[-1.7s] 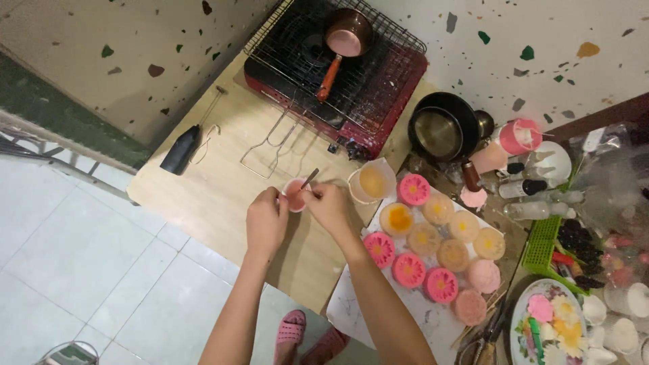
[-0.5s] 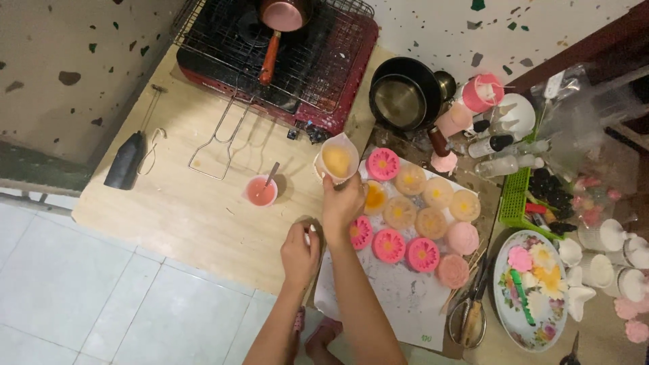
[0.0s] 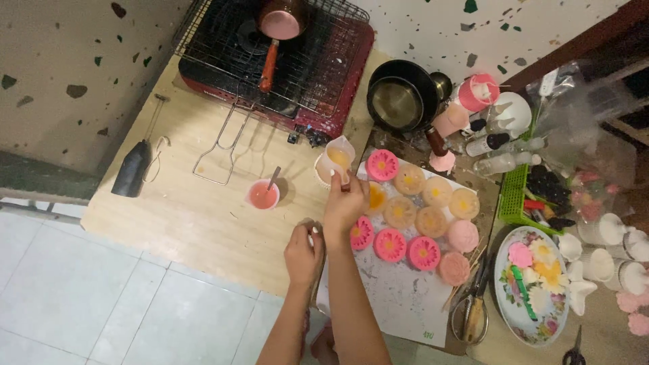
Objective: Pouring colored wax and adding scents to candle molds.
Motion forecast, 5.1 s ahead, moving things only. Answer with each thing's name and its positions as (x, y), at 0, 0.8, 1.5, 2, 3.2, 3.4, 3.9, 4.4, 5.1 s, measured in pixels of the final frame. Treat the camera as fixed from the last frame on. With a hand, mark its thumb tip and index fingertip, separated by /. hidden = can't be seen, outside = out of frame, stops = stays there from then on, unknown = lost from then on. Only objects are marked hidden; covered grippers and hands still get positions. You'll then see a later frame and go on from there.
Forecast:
translucent plastic pouring cup with handle: (339, 157) (345, 151) (455, 214) (497, 277) (451, 302) stops
right hand: (336, 176)/(349, 170) (356, 175)/(358, 167) (482, 232)/(484, 220) (525, 290)/(525, 285) (469, 314)/(470, 309) (469, 313)/(469, 306) stops

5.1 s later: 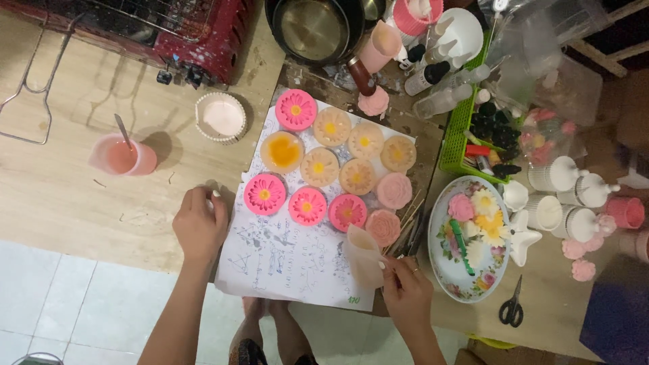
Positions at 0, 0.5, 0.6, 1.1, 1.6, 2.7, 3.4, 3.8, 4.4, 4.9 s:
translucent plastic pouring cup with handle: (365, 257) (365, 256) (365, 256) (365, 256) (367, 256) (365, 269) (359, 261) (341, 259) (327, 250) (323, 249)
right hand: (386, 267)/(386, 258) (386, 266)/(386, 259) (386, 265)/(387, 260) (385, 265)/(386, 258) (387, 269)/(388, 262) (369, 298)/(386, 267) (379, 289)/(382, 277) (363, 280)/(365, 268) (347, 266)/(351, 256) (342, 263)/(343, 253)

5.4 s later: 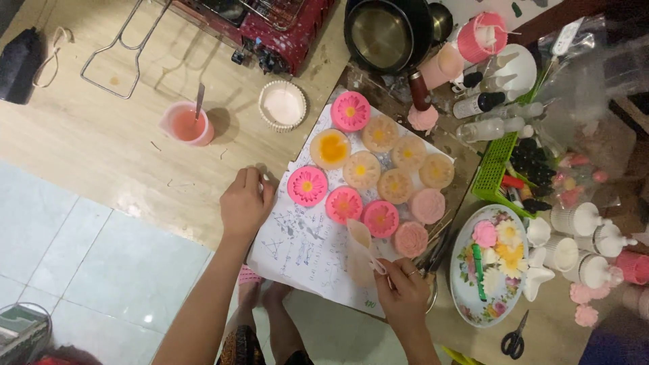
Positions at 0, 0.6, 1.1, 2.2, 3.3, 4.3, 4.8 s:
translucent plastic pouring cup with handle: (360, 252) (360, 255) (361, 255) (357, 215) (348, 216) (352, 219) (378, 217)
right hand: (377, 270)/(381, 260) (378, 274)/(380, 261) (377, 272)/(381, 262) (386, 225)/(387, 215) (373, 224)/(369, 215) (378, 228)/(373, 217) (415, 232)/(412, 220)

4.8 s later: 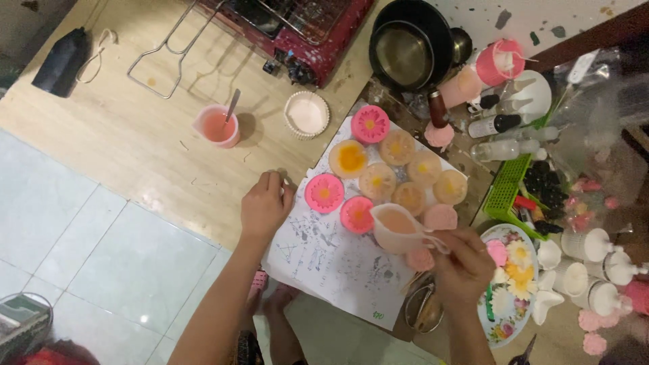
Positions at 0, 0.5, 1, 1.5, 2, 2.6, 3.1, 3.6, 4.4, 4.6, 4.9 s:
translucent plastic pouring cup with handle: (398, 228) (466, 232) (483, 245) (478, 241) (477, 236) stops
right hand: (433, 244)/(432, 233) (500, 247)/(509, 242) (511, 261)/(517, 255) (502, 254)/(510, 247) (501, 243)/(506, 238) (497, 243)/(503, 237) stops

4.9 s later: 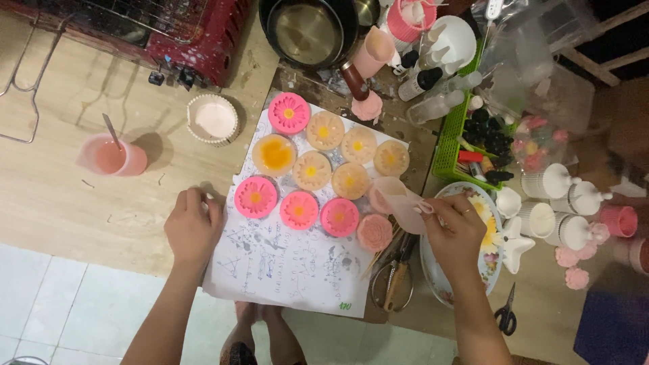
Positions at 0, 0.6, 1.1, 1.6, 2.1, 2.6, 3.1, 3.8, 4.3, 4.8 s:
translucent plastic pouring cup with handle: (403, 206) (375, 198) (357, 188) (357, 188) (357, 189) (358, 188) (359, 188) (364, 183) (355, 154) (326, 135)
right hand: (424, 207)/(428, 199) (403, 201)/(405, 192) (382, 188)/(381, 179) (382, 186)/(381, 176) (382, 188)/(380, 177) (382, 186)/(380, 176) (382, 186)/(382, 176) (388, 182)/(390, 172) (384, 150)/(387, 141) (346, 127)/(346, 118)

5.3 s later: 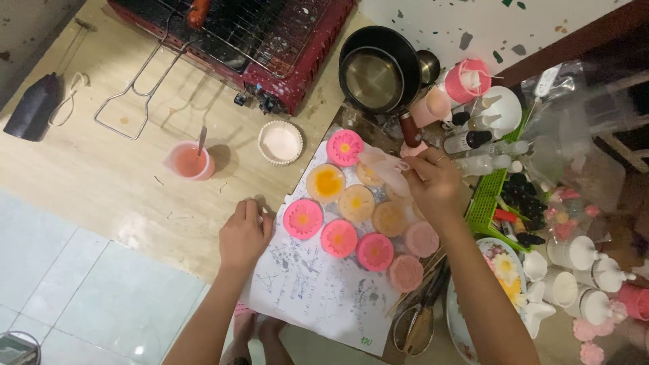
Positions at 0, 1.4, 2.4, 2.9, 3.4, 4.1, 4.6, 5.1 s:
translucent plastic pouring cup with handle: (385, 170) (384, 170) (399, 169) (415, 190) stops
right hand: (405, 169)/(405, 158) (405, 170)/(404, 158) (419, 171)/(425, 160) (440, 192)/(440, 181) (430, 194)/(432, 186) stops

